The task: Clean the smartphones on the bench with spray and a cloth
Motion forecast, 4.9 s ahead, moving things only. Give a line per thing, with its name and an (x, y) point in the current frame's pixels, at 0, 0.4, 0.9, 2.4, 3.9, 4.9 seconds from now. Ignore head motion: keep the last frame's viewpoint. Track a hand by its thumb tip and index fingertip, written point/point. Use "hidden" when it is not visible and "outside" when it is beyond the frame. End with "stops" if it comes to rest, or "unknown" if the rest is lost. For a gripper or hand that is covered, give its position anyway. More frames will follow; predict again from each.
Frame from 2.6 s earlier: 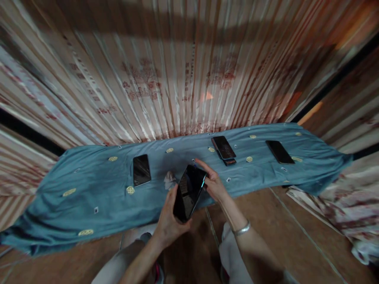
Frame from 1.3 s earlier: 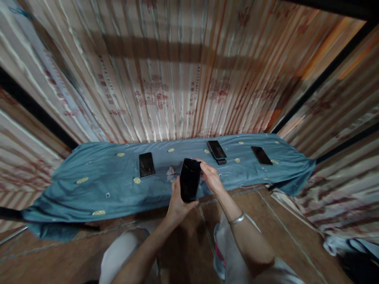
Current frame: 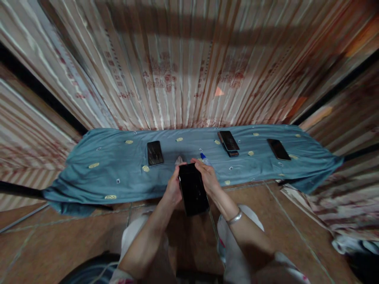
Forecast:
dark teal-backed smartphone: (194, 189) (192, 187) (190, 189) (193, 186) (186, 186) (201, 175)
translucent phone case: (194, 189) (192, 186) (190, 189) (193, 186) (184, 186) (183, 182)
left hand: (180, 165)/(186, 166) (177, 164)/(184, 164) (177, 163)/(184, 165) (179, 162)/(187, 165) (178, 158)/(178, 163) (167, 157)/(168, 164)
right hand: (194, 164)/(191, 163) (193, 163)/(190, 160) (191, 163)/(188, 161) (191, 164)/(189, 168) (185, 162)/(184, 167) (203, 154)/(198, 158)

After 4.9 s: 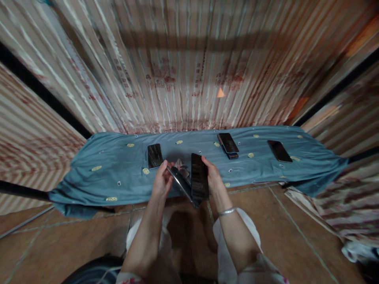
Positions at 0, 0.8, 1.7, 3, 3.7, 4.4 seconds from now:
dark teal-backed smartphone: (200, 177) (222, 175) (202, 185) (173, 184) (172, 178) (187, 187)
translucent phone case: (182, 184) (181, 140) (197, 155) stops
small whitish cloth: (181, 168) (181, 168) (181, 168) (172, 158) (180, 189) (190, 158)
left hand: (166, 159)/(167, 166) (172, 131)/(172, 136) (192, 176)/(207, 179) (165, 179)/(177, 173) (162, 174)/(179, 174) (183, 178)/(195, 175)
right hand: (202, 156)/(197, 160) (228, 153)/(224, 155) (205, 161)/(205, 168) (173, 169)/(165, 159) (185, 205)/(172, 195) (192, 171)/(183, 160)

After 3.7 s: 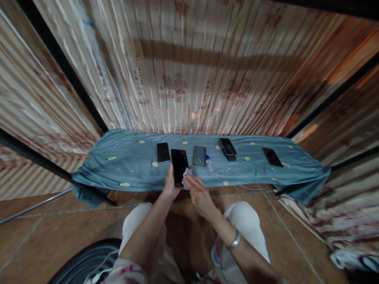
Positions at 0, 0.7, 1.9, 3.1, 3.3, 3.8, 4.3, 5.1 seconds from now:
dark teal-backed smartphone: (180, 167) (192, 177) (190, 175) (189, 170) (189, 171) (187, 166) (189, 179) (193, 178)
small whitish cloth: (187, 176) (196, 152) (194, 156) (197, 176) (195, 179) (186, 178) (191, 158) (195, 161)
left hand: (172, 164)/(186, 164) (189, 168)/(199, 167) (186, 166)/(196, 165) (184, 165)/(192, 165) (183, 166)/(193, 167) (180, 166)/(193, 168) (184, 168)/(194, 164) (190, 169)/(198, 169)
right hand: (191, 188)/(181, 178) (198, 162)/(191, 152) (195, 165)/(189, 154) (199, 183)/(192, 174) (198, 187)/(191, 178) (186, 194)/(179, 182) (192, 167)/(186, 157) (197, 159)/(192, 154)

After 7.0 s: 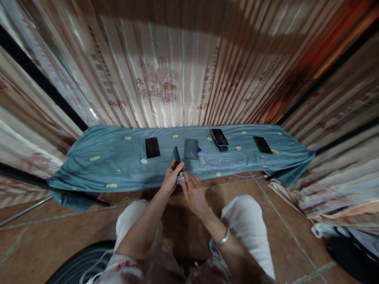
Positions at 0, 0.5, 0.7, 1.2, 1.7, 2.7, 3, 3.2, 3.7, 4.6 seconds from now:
dark teal-backed smartphone: (177, 160) (182, 176) (185, 177) (186, 176) (182, 162) (181, 169) (185, 171) (184, 171) (184, 173) (183, 164)
small whitish cloth: (181, 177) (189, 153) (189, 151) (192, 150) (178, 170) (184, 159) (188, 158) (188, 155) (187, 153) (189, 155)
left hand: (184, 162)/(182, 163) (183, 164)/(188, 162) (185, 166)/(190, 165) (185, 165)/(192, 166) (175, 164)/(191, 167) (179, 165)/(186, 161) (181, 166)/(188, 162) (181, 166)/(188, 162) (183, 167)/(187, 160) (178, 160)/(188, 158)
right hand: (183, 183)/(181, 171) (188, 171)/(184, 156) (190, 163)/(187, 149) (194, 161)/(191, 148) (181, 190)/(175, 173) (182, 173)/(180, 160) (187, 165)/(186, 155) (187, 165)/(184, 154) (185, 166)/(183, 153) (187, 168)/(185, 155)

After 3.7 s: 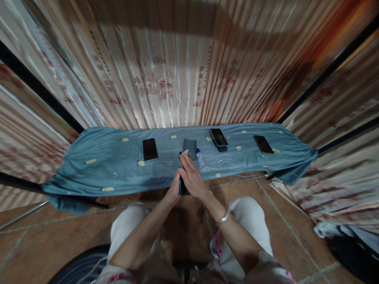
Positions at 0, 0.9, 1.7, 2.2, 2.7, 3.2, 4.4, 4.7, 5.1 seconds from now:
dark teal-backed smartphone: (182, 176) (181, 166) (183, 167) (183, 175) (182, 169) (177, 164) (177, 167) (183, 172) (186, 176)
small whitish cloth: (184, 155) (187, 157) (190, 157) (182, 152) (187, 154) (180, 160) (186, 170) (191, 158) (189, 150)
left hand: (181, 169)/(185, 162) (176, 163)/(186, 160) (177, 163)/(187, 160) (179, 167)/(185, 159) (175, 164)/(184, 160) (173, 164)/(182, 161) (170, 163)/(181, 163) (178, 167)/(188, 164) (183, 169)/(190, 166)
right hand: (182, 169)/(180, 155) (185, 170)/(183, 157) (187, 168)/(186, 156) (180, 167)/(177, 153) (185, 163)/(185, 152) (178, 176)/(175, 163) (184, 183)/(184, 168) (188, 169)/(189, 156) (186, 166)/(186, 152)

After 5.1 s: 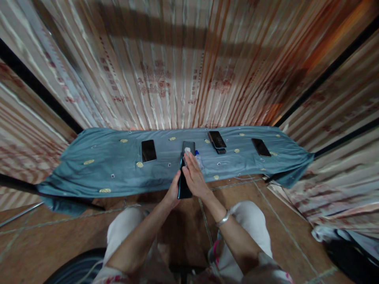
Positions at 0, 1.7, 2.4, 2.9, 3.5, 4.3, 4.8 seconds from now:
dark teal-backed smartphone: (184, 178) (190, 167) (193, 171) (195, 184) (190, 186) (185, 189) (176, 171)
small whitish cloth: (187, 152) (198, 162) (204, 177) (209, 188) (205, 180) (185, 165) (175, 179)
left hand: (181, 171)/(188, 168) (188, 171)/(194, 171) (196, 183)/(185, 165) (183, 173)/(194, 176) (181, 171)/(197, 176) (180, 171)/(191, 169) (169, 166)/(185, 168)
right hand: (184, 168)/(184, 154) (194, 163)/(195, 156) (195, 174)/(194, 180) (203, 178)/(204, 180) (209, 173)/(206, 173) (185, 178)/(180, 165) (177, 197)/(169, 181)

